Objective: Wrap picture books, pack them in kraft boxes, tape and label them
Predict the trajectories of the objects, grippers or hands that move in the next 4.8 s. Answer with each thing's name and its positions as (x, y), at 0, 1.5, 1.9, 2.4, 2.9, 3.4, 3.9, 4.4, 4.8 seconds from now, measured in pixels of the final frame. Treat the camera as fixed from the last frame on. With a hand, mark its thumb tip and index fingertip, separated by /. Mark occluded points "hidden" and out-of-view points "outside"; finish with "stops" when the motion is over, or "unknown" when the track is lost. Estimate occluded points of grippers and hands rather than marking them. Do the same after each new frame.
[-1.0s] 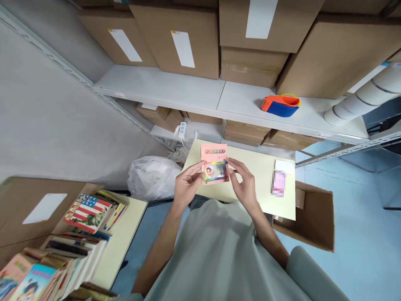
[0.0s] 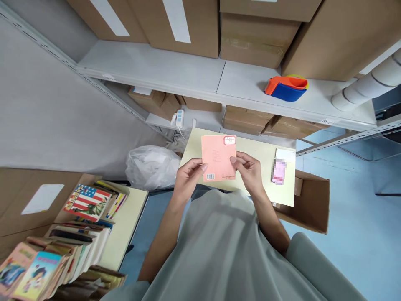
small pink picture book: (219, 158) (220, 154) (220, 150) (209, 162) (203, 147) (200, 146) stops
translucent white wrapping sheet: hidden hidden hidden hidden hidden hidden hidden (118, 164) (129, 154)
left hand: (208, 164)/(208, 161) (205, 158)/(202, 148) (206, 153)/(202, 144) (197, 160)/(198, 159) (184, 151)/(189, 145) (153, 166)/(148, 162) (149, 167)/(152, 167) (121, 163)/(123, 160) (130, 163)/(125, 146)
right hand: (231, 158)/(227, 153) (230, 154)/(223, 150) (229, 147)/(221, 146) (209, 158)/(210, 160) (202, 150)/(209, 148) (188, 166)/(195, 167) (186, 167)/(193, 168) (144, 158)/(151, 156) (118, 157)/(129, 153)

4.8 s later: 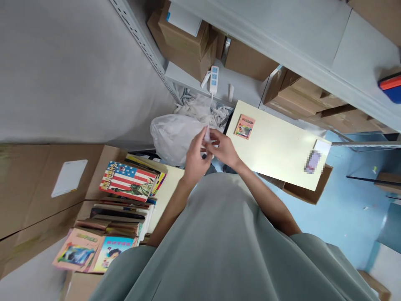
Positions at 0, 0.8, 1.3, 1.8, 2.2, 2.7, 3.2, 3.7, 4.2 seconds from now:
translucent white wrapping sheet: (207, 136) (270, 154) (292, 157) (282, 153) (281, 150) (277, 149) (280, 144) stops
left hand: (211, 149)/(206, 126) (242, 143)/(242, 138) (266, 147)/(265, 144) (259, 137)/(258, 136) (256, 139)/(252, 141) (255, 140)/(251, 142) (265, 142)/(260, 133) (268, 147)/(262, 135) (251, 129)/(243, 122)
right hand: (201, 141)/(200, 132) (291, 152)/(286, 158) (307, 156)/(298, 159) (297, 158)/(294, 165) (294, 156)/(291, 162) (293, 153)/(289, 157) (289, 148)/(288, 145) (280, 148)/(285, 141) (282, 151)/(289, 142)

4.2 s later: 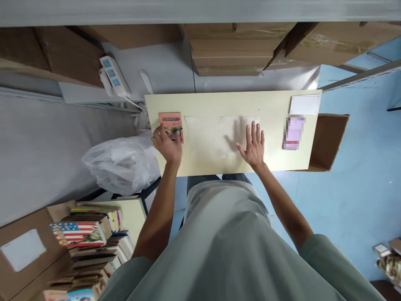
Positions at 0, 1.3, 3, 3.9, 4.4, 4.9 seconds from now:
small pink picture book: (170, 126) (238, 138) (229, 136) (231, 134) (221, 139) (213, 138)
translucent white wrapping sheet: (221, 139) (221, 139) (217, 134) (213, 135) (209, 136) (208, 137)
left hand: (180, 131)/(167, 124) (231, 142)/(229, 143) (229, 148)/(224, 137) (239, 147)/(237, 145) (217, 152)/(221, 150) (213, 151)/(215, 159)
right hand: (236, 143)/(246, 125) (247, 146)/(245, 146) (233, 138)/(231, 133) (235, 142)/(228, 139) (224, 127)/(228, 122) (213, 121)/(215, 121)

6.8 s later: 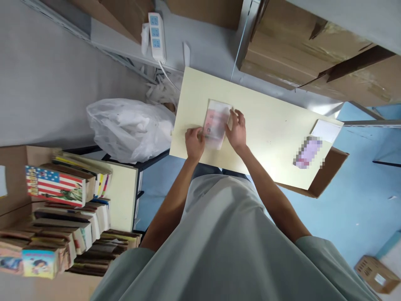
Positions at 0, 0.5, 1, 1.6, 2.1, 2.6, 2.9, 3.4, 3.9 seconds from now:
small pink picture book: (216, 125) (209, 112) (200, 104) stops
translucent white wrapping sheet: (216, 124) (209, 111) (201, 103) stops
small kraft box with white label: hidden hidden hidden (74, 289) (74, 289) (75, 287) outside outside outside
left hand: (201, 133)/(202, 128) (195, 127)/(201, 118) (179, 128)/(184, 121) (122, 213)/(126, 209) (114, 281)/(91, 280) (110, 281)/(94, 275) outside outside outside
right hand: (224, 123)/(227, 109) (215, 129)/(217, 116) (199, 122)/(205, 111) (139, 201)/(139, 187) (120, 262)/(121, 250) (116, 295)/(121, 281) outside/(116, 297) outside outside

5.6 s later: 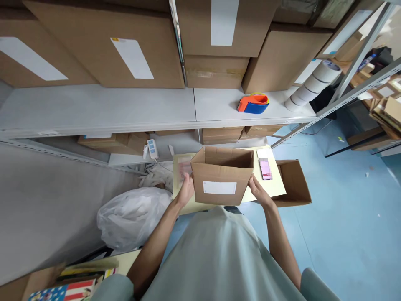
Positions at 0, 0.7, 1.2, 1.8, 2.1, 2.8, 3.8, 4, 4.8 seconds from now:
small kraft box with white label: (222, 176) (239, 174) (236, 172) (233, 170) (234, 169) (233, 170) stops
left hand: (191, 172)/(206, 168) (222, 174)/(218, 169) (226, 170)/(217, 168) (221, 172)/(206, 159) (225, 182)/(217, 156) (221, 170)/(223, 171) (223, 170)/(220, 170) (219, 168)/(216, 169) (238, 125)/(239, 127)

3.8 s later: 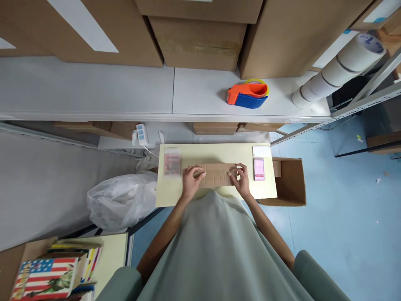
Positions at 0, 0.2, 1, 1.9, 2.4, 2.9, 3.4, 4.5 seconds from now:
orange and blue tape dispenser: (248, 94) (248, 94) (247, 95) (224, 155) (216, 173) (214, 185) (234, 179) (217, 178)
left hand: (206, 171)/(203, 171) (201, 170)/(199, 169) (215, 128)/(220, 128) (184, 174)/(184, 164) (179, 189)/(183, 183) (181, 187)/(187, 189) (180, 178)/(186, 180) (209, 190)/(196, 161)
right hand: (228, 173)/(230, 172) (233, 172)/(230, 172) (243, 106)/(251, 92) (216, 170)/(225, 157) (208, 188)/(212, 174) (206, 197)/(215, 180) (217, 185)/(235, 182) (202, 184)/(219, 179)

